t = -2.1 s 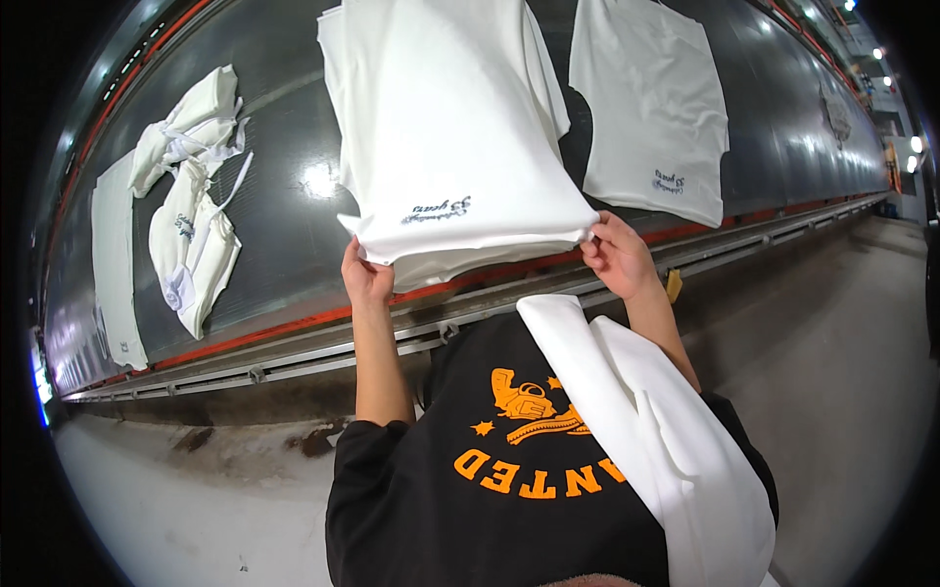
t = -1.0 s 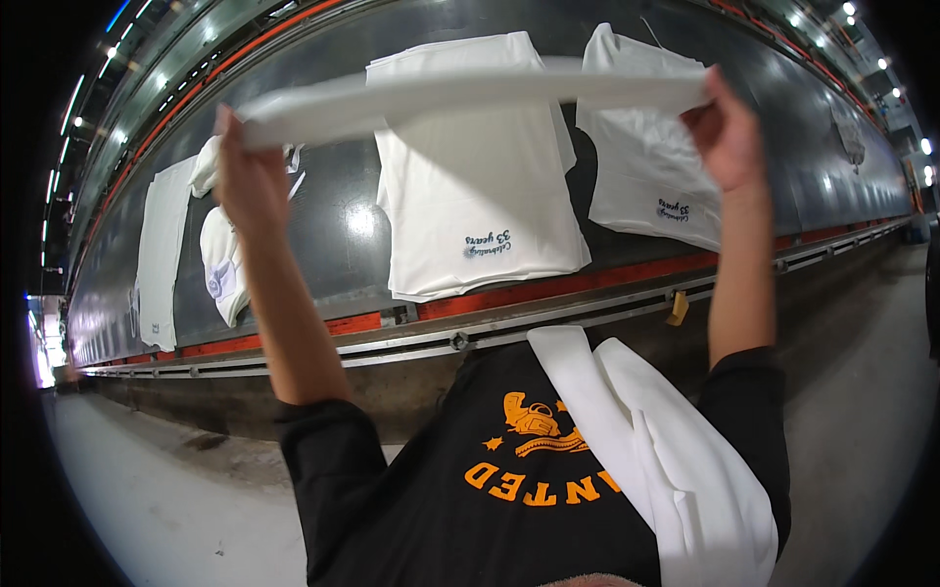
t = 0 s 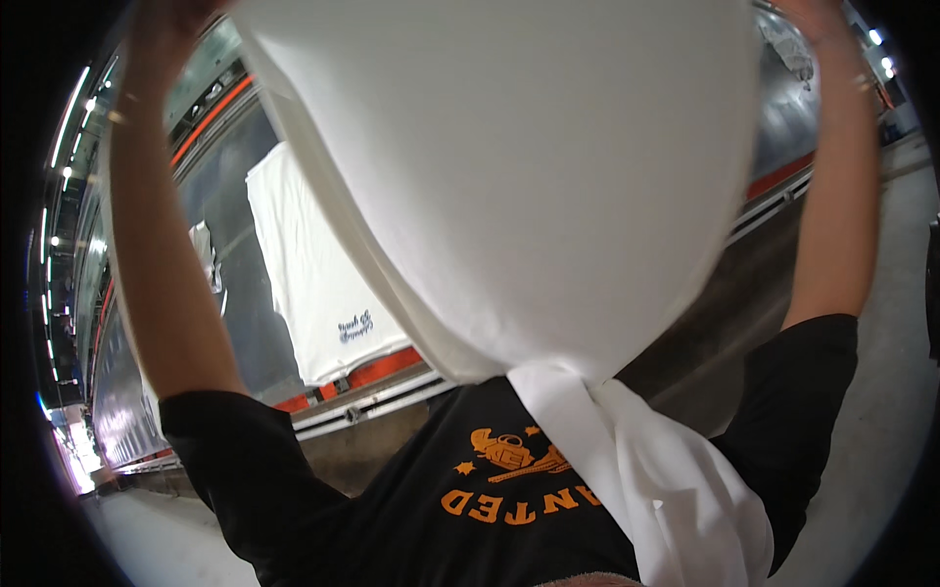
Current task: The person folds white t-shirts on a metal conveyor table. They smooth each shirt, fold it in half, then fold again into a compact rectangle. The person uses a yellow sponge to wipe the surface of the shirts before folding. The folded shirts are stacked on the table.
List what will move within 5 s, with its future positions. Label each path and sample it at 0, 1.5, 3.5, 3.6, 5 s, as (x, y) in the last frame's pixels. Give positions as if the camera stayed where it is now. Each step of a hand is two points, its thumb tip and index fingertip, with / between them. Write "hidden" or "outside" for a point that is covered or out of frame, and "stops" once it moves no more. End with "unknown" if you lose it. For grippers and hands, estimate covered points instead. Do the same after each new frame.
white printed t-shirt panel: (529, 169) (517, 168) (492, 150) stops
white printed t-shirt panel: (316, 279) (316, 279) (317, 260) (316, 261) (289, 313)
left hand: outside (429, 242)/(438, 248) (303, 360)/(303, 363) (303, 361)/(303, 364) (196, 390)/(208, 370)

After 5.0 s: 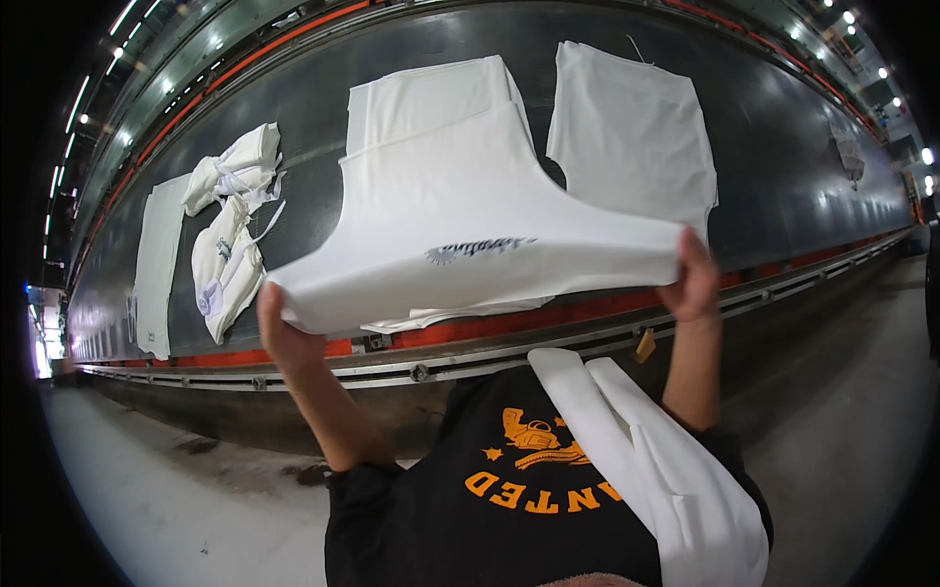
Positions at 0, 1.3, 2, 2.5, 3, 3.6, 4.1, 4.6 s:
white printed t-shirt panel: (463, 227) (675, 44) (638, 175) (634, 179) (634, 167) stops
white printed t-shirt panel: (429, 95) (429, 95) (429, 95) (429, 95) (429, 95) (429, 95) (393, 232) (393, 230)
left hand: (263, 290)/(291, 269) outside (562, 218)/(562, 224) (551, 234)/(551, 238) (465, 275)/(469, 278) unknown

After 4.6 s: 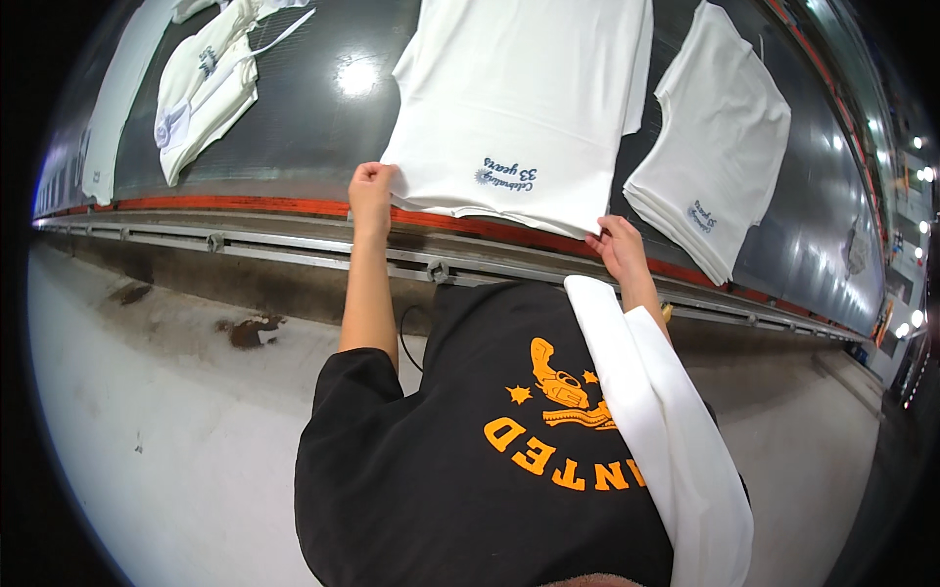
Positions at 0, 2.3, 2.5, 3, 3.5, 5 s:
white printed t-shirt panel: (514, 103) hidden (767, 166) (852, 151) (705, 155) (714, 146)

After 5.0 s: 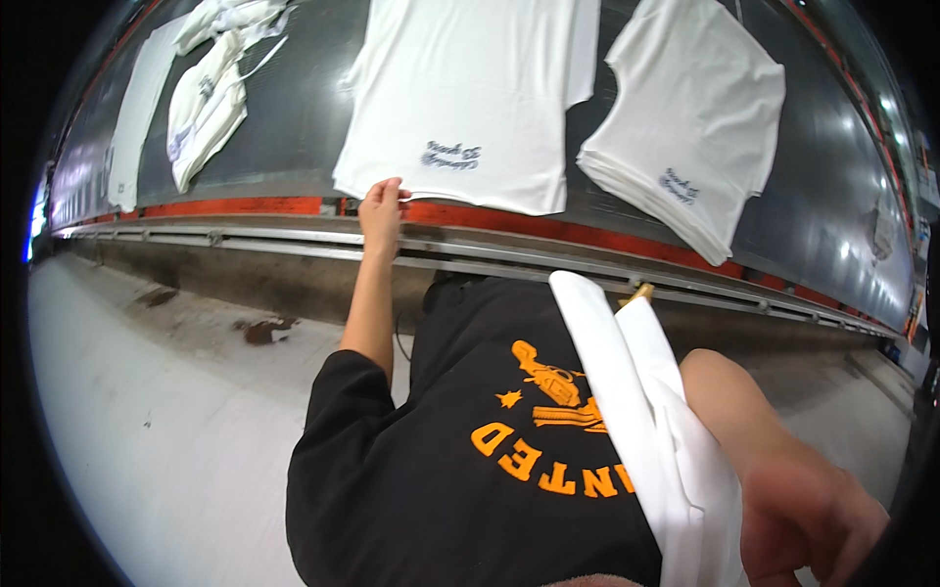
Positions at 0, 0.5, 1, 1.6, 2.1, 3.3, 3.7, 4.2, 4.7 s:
white printed t-shirt panel: (463, 95) (462, 97) (461, 71) (461, 67) (467, 55) outside outside outside (671, 26)
left hand: (394, 181)/(401, 182) (337, 161)/(336, 162) (350, 153)/(345, 158) (337, 142)/(340, 146) (325, 109)/(347, 105) (332, 35)/(350, 47) outside (619, 54)/(633, 76) unknown

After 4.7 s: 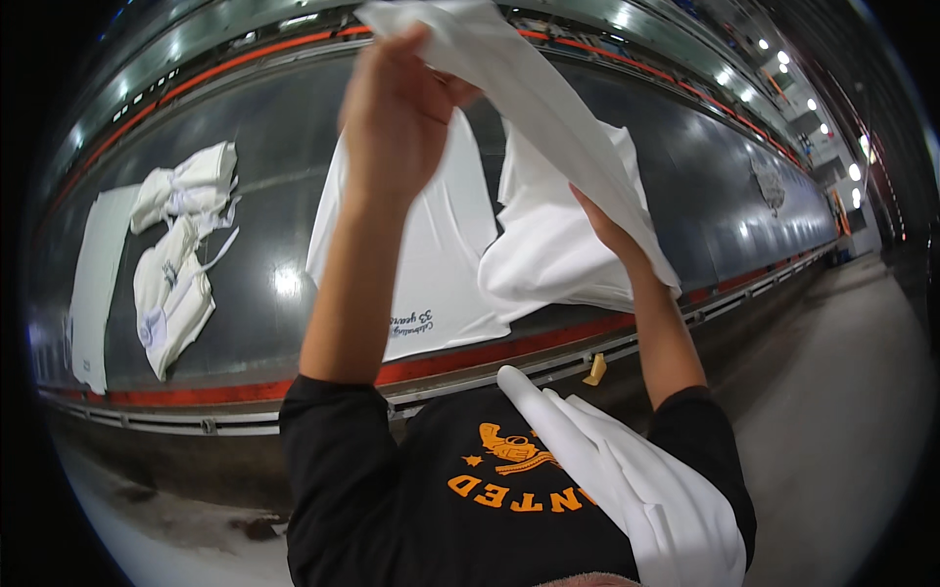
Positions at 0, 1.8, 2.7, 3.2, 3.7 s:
white printed t-shirt panel: (551, 169) (673, 171) (638, 167) (577, 214) (576, 221)
left hand: (397, 34)/(452, 21) outside (604, 166)/(598, 159) (517, 260)/(501, 261) (512, 286)/(513, 281)
right hand: (580, 198)/(589, 176) (840, 166)/(828, 155) (727, 197)/(723, 202) (635, 284)/(631, 288) (642, 294)/(636, 300)

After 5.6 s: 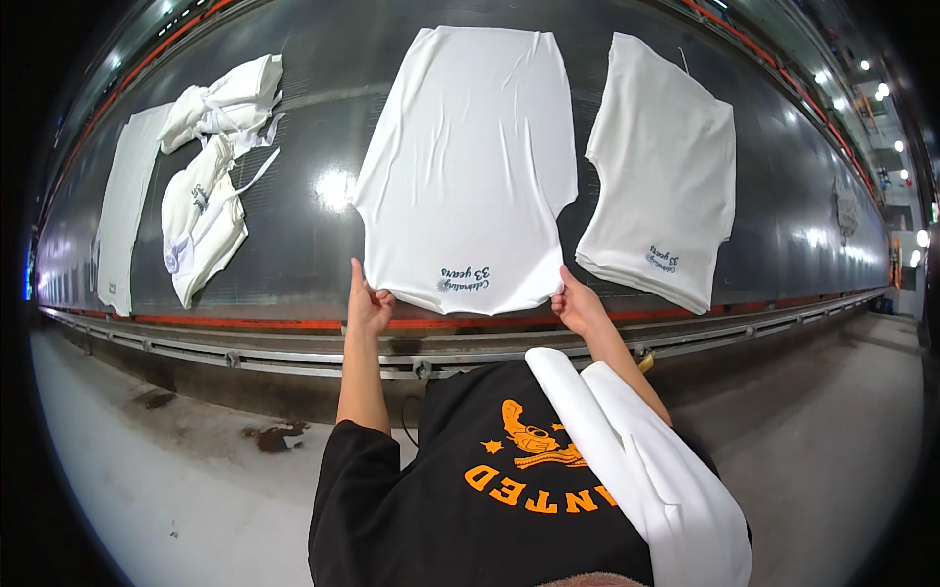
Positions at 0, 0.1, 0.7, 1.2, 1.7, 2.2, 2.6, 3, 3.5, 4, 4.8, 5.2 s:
white printed t-shirt panel: (470, 173) (471, 173) (590, 38) (685, 120) (723, 166) (786, 94) (770, 217) (740, 226) (737, 211) (737, 218) (801, 115) hidden
stack of white t-shirt panels: (661, 179) (661, 179) (661, 179) (661, 179) (661, 179) (661, 179) (661, 179) (661, 179) (661, 179) (655, 203) (776, 99) hidden
left hand: (366, 259)/(379, 264) (367, 244)/(383, 250) outside unknown
right hand: (560, 270)/(558, 276) (558, 257)/(557, 260) (825, 127)/(822, 166) unknown

